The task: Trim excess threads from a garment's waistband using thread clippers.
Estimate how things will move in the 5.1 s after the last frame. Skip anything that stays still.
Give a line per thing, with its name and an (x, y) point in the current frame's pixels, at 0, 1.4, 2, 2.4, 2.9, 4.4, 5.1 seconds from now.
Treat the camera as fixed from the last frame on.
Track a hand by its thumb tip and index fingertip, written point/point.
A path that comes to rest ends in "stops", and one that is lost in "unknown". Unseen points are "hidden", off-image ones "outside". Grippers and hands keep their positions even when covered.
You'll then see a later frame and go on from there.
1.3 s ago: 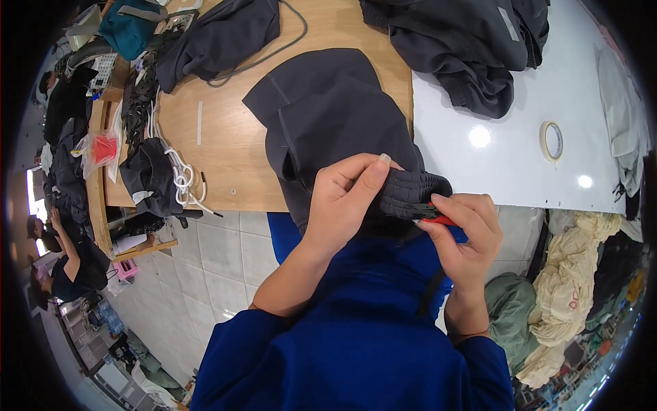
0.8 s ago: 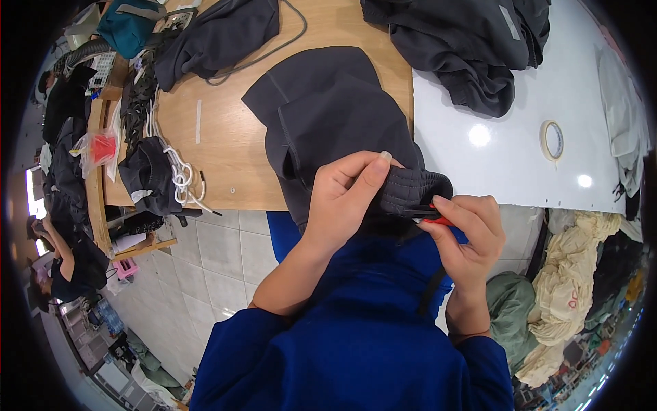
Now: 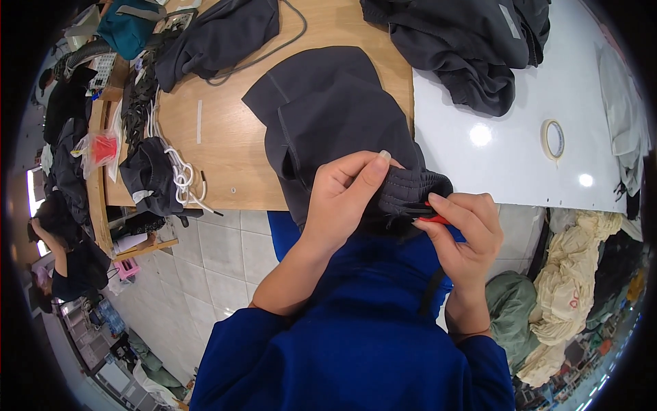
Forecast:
red thread clippers: (427, 216) (428, 215) (422, 215) (427, 215) (391, 270) (409, 181) (402, 183)
left hand: (381, 157)/(399, 173) (382, 160)/(399, 173) (392, 167)/(402, 172) (395, 168)/(403, 173) (384, 155)/(397, 165) (355, 149)/(363, 132) (364, 156)/(372, 136)
right hand: (419, 223)/(434, 199) (419, 225)/(434, 204) (417, 223)/(431, 201) (416, 219)/(430, 198) (394, 264)/(388, 245) (401, 187)/(403, 160) (395, 191)/(394, 164)

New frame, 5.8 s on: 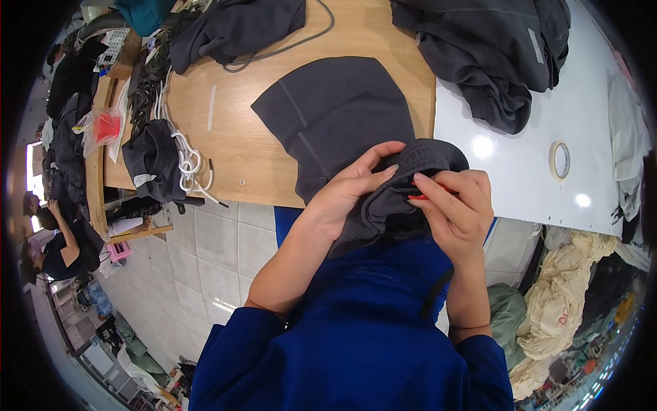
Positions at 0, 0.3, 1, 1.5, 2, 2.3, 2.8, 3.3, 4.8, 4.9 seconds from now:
dark gray shorts: (356, 143) (356, 144) (360, 151) (336, 128) (319, 124) (330, 119) (337, 129) outside (373, 115) (368, 112)
red thread clippers: (421, 192) (419, 194) (518, 237) (482, 188) (424, 168) (451, 171) (433, 141) hidden (489, 187) (482, 177)
left hand: (394, 168)/(404, 148) (395, 170)/(406, 150) (352, 130)/(356, 102) (310, 102)/(314, 89) (382, 151)/(377, 136) (356, 129)/(366, 129) (346, 174)/(326, 150) (122, 28)/outside (377, 128)/(386, 99) (402, 138)/(415, 106)
right hand: (415, 201)/(419, 177) (415, 202)/(419, 180) (502, 205)/(494, 200) (464, 173)/(463, 168) (415, 169)/(429, 153) (430, 171)/(437, 151) (420, 138)/(429, 124) unknown

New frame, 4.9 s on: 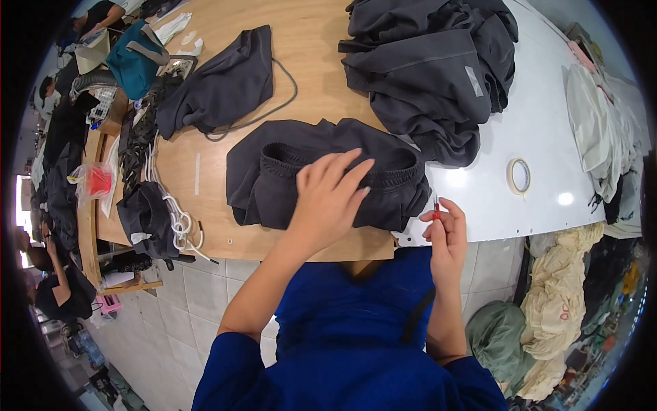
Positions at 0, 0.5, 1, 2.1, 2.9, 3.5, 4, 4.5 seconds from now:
dark gray shorts: (328, 175) (332, 178) (333, 179) (326, 175) (333, 189) (329, 192) (329, 195) (330, 201)
red thread clippers: (436, 213) (422, 239) (417, 237) (438, 211) (416, 233) (409, 232) (408, 230) (406, 239)
left hand: (359, 193)/(367, 164) (380, 199)/(365, 198) (380, 214)/(365, 211) (383, 235)/(386, 208) (373, 212)/(368, 219) (369, 211)/(375, 208) (371, 213)/(383, 210) (375, 220)/(384, 225)
right hand: (434, 224)/(434, 206) (408, 242)/(420, 221) (401, 237)/(413, 217) (439, 220)/(436, 203) (400, 232)/(414, 212) (401, 239)/(411, 217) (405, 235)/(411, 217) (401, 244)/(404, 226)

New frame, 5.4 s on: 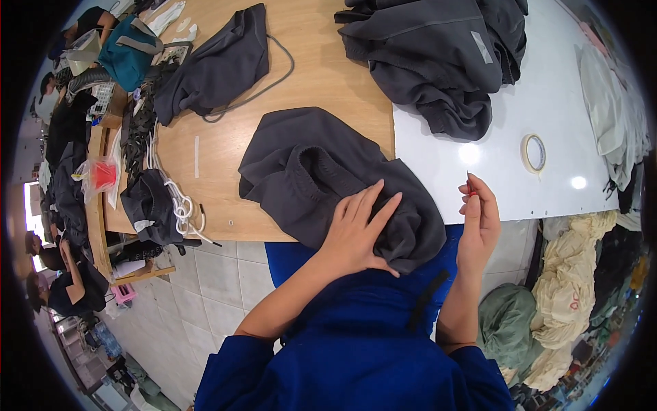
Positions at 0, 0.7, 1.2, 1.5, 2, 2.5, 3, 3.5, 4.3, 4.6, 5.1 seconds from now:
dark gray shorts: (335, 185) (333, 176) (332, 165) (332, 165) (332, 170) (328, 173) (323, 175) (316, 171) (319, 173) stops
red thread clippers: (470, 189) (439, 229) (528, 204) (462, 192) (476, 198) (399, 242) (402, 232) (382, 246) (384, 233) (385, 239) (377, 244)
left hand: (395, 262)/(402, 198) (395, 223)/(389, 173) (361, 193)/(349, 145) (336, 191)/(339, 172) (382, 258)/(380, 248) (328, 230)/(330, 226) (317, 210)/(324, 192) (321, 226)/(332, 215) (321, 219)/(333, 196) (324, 222)/(338, 200) (329, 226)/(341, 202)
right hand: (471, 198)/(469, 179) (420, 224)/(419, 218) (506, 199)/(537, 186) (447, 191)/(461, 159) (449, 188)/(449, 177) (386, 249)/(389, 238) (380, 238)/(376, 220) (362, 230)/(364, 226) (378, 243)/(380, 216) (377, 248)/(377, 228) (369, 254)/(372, 230)

